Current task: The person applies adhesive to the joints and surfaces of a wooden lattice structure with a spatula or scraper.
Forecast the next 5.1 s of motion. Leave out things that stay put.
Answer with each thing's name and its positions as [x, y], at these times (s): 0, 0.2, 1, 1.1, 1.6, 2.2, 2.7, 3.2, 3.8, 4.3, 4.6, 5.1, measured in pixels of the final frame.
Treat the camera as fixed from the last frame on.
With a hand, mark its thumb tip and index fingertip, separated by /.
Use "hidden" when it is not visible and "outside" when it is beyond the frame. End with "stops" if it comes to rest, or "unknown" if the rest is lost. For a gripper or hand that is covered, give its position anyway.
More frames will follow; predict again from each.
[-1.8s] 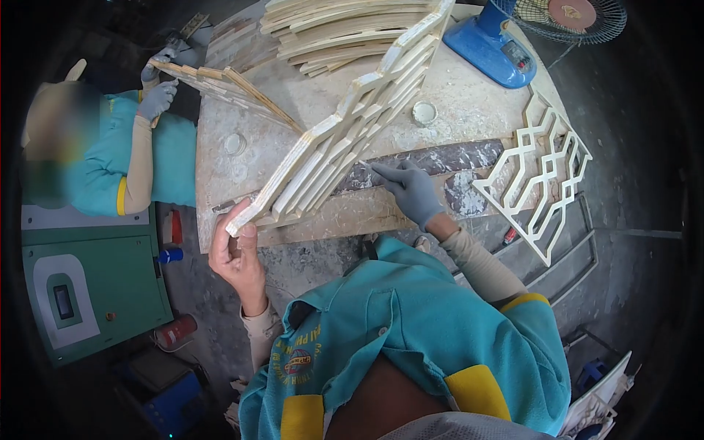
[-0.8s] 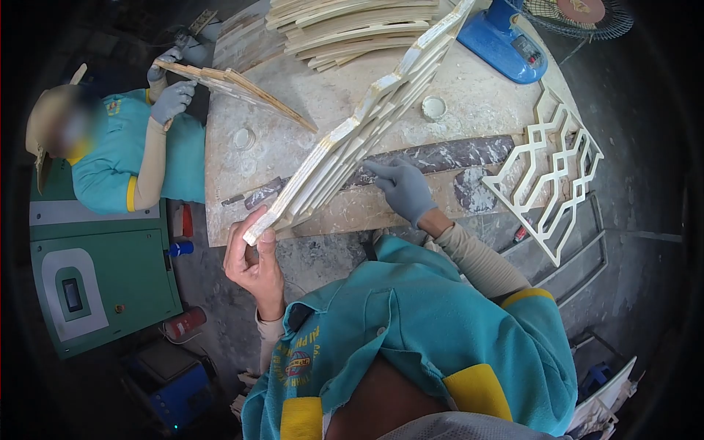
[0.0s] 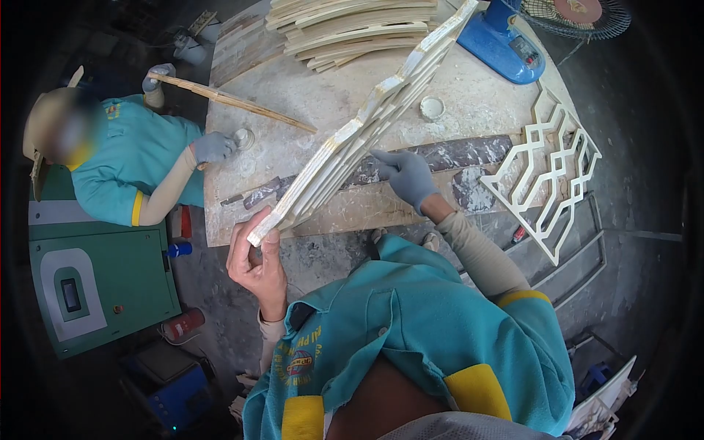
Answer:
wooden lattice panel: [363, 132] [363, 133] [357, 133] [359, 134] [357, 133] [368, 125] [359, 130] [389, 122] [396, 127] [360, 123] [362, 131] [366, 135]
narrow metal spatula: [371, 153] [358, 164] [360, 164] [363, 158] [376, 152] [406, 125] [392, 135] [404, 122] [404, 113] [396, 145] [373, 137] [376, 131]
left hand: [275, 226]/[263, 208] [277, 226]/[264, 209] [265, 215]/[254, 198] [264, 217]/[255, 200] [274, 225]/[264, 208] [261, 227]/[250, 210] [249, 231]/[239, 215] [315, 207]/[286, 179] [314, 208]/[292, 182] [236, 221]/[233, 210] [247, 232]/[242, 220] [253, 242]/[247, 230]
right hand: [385, 168]/[371, 152] [375, 179]/[360, 166] [379, 179]/[362, 166] [379, 171]/[362, 159] [398, 178]/[383, 155] [423, 156]/[415, 128] [421, 168]/[402, 136] [443, 160]/[413, 124] [437, 146]/[414, 116] [421, 176]/[407, 148] [402, 168]/[383, 141] [404, 158]/[383, 133]

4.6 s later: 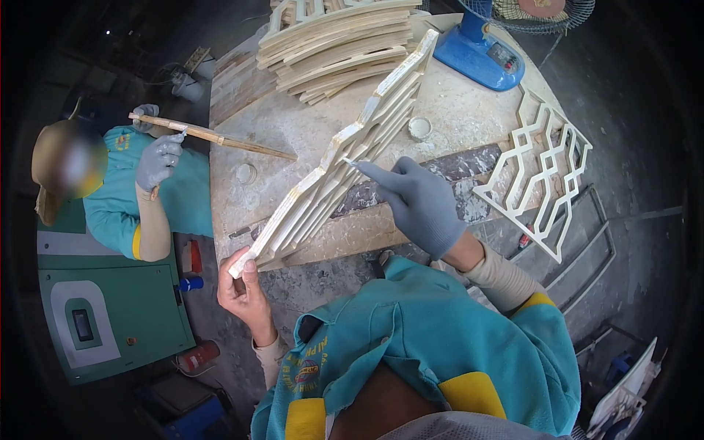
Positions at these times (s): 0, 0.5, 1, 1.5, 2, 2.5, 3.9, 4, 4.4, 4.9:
wooden lattice panel: [345, 159] [351, 162] [349, 163] [346, 165] [347, 170] [324, 176] [315, 169] [310, 168] [312, 173] [317, 184]
narrow metal spatula: [354, 164] [358, 158] [349, 167] [372, 190] [354, 177] [384, 153] [446, 115] [438, 126] [422, 124] [415, 142]
left hand: [249, 259]/[245, 249] [255, 268]/[249, 258] [255, 267]/[249, 257] [258, 269]/[251, 259] [262, 273]/[252, 261] [214, 284]/[215, 263] [172, 234]/[184, 221] [164, 243]/[181, 233] [168, 275]/[190, 267] [195, 289]/[208, 283]
right hand: [384, 190]/[363, 167] [386, 180]/[364, 159] [369, 195]/[352, 169] [384, 194]/[365, 200] [388, 199]/[361, 180] [417, 188]/[395, 154] [463, 126]/[453, 124] [454, 131]/[452, 131] [427, 127]/[432, 124] [427, 154]/[418, 146]

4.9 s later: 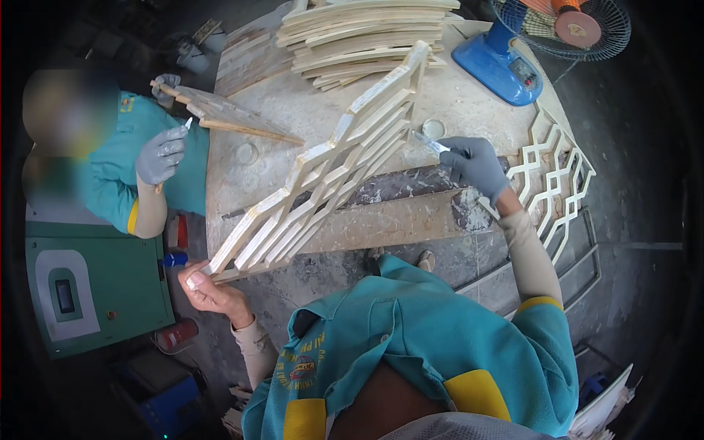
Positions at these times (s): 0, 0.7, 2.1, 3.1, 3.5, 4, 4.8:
wooden lattice panel: [332, 174] [326, 195] [337, 199] [347, 191] [353, 180] [358, 185] [355, 186]
narrow metal spatula: [435, 145] [349, 193] [355, 193] [375, 175] [405, 176] [391, 182] [380, 197]
left hand: [191, 274]/[205, 268] [220, 301]/[225, 291] [241, 308]/[242, 296] [267, 297]/[256, 274] [246, 287]/[246, 271] [256, 295]/[251, 279] [250, 293]/[248, 277]
right hand: [445, 159]/[436, 149] [385, 211]/[357, 195] [379, 213]/[360, 195] [417, 198]/[382, 174] [419, 200]/[412, 175] [408, 211]/[399, 187] [401, 224]/[385, 203]

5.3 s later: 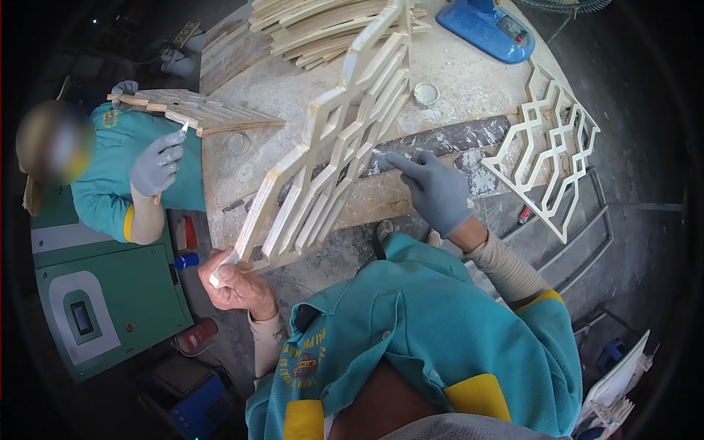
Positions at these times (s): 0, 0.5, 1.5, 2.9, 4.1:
wooden lattice panel: [332, 154] [341, 150] [338, 149] [346, 140] [357, 117]
left hand: [220, 269]/[224, 252] [227, 270]/[232, 254] [233, 266]/[237, 252] [234, 252]/[236, 239] [267, 122]/[253, 138]
right hand: [408, 178]/[390, 158] [389, 161]/[378, 147] [396, 171]/[385, 154] [389, 163]/[376, 143] [415, 171]/[386, 144]

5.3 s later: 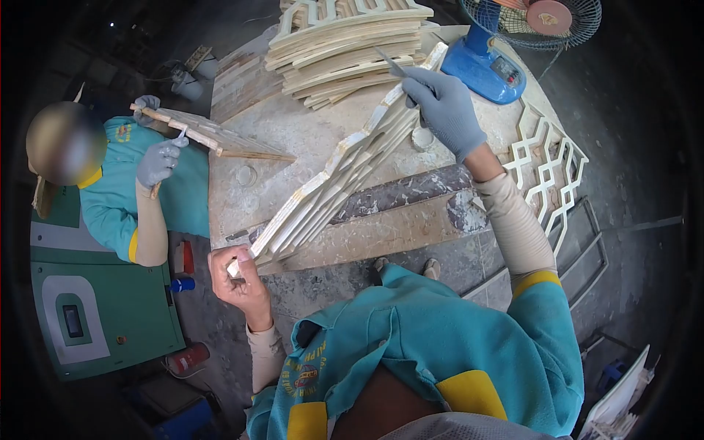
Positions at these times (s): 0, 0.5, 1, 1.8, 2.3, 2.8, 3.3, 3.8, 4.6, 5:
wooden lattice panel: [343, 170] [346, 170] [343, 183] [336, 183] [328, 184] [323, 180] [335, 170] [349, 161] [346, 160] [351, 165]
narrow metal spatula: [396, 68] [396, 68] [400, 73] [396, 68] [393, 64] [389, 62] [451, 124] [428, 135] [389, 178] [375, 174]
left hand: [242, 250]/[242, 249] outside unknown
right hand: [408, 82]/[399, 76] [406, 79]/[394, 78] [410, 86]/[399, 84] [404, 81]/[395, 78] [400, 77]/[388, 72] [398, 76]/[388, 70] [454, 128]/[456, 128] [434, 138]/[435, 136] [422, 191]/[398, 176] [408, 198]/[381, 176]

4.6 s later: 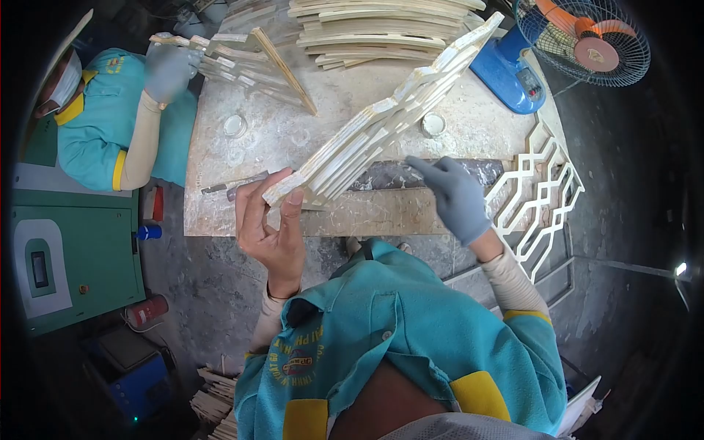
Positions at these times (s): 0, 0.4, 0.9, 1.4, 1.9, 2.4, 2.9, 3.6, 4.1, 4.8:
wooden lattice panel: [374, 130] [382, 138] [397, 134] [413, 133] [419, 136] [424, 134] [434, 133] [434, 132] [390, 132] [393, 130]
narrow metal spatula: [405, 159] [390, 152] [392, 150] [384, 163] [392, 160] [383, 168] [405, 146] [395, 149] [386, 180] [379, 169]
left hand: [299, 186]/[282, 170] [318, 187]/[298, 166] [327, 177]/[309, 153] [335, 178]/[319, 153] [344, 180]/[329, 154] [344, 176]/[332, 156] [367, 144]/[354, 115] [370, 140]/[358, 111] [296, 174]/[283, 154] [309, 161]/[294, 139]
right hand: [436, 181]/[416, 160] [419, 185]/[398, 156] [419, 184]/[404, 151] [414, 190]/[397, 163] [407, 190]/[393, 169] [409, 189]/[393, 170] [434, 179]/[418, 144] [427, 180]/[411, 152] [404, 204]/[393, 185] [400, 188]/[387, 165]

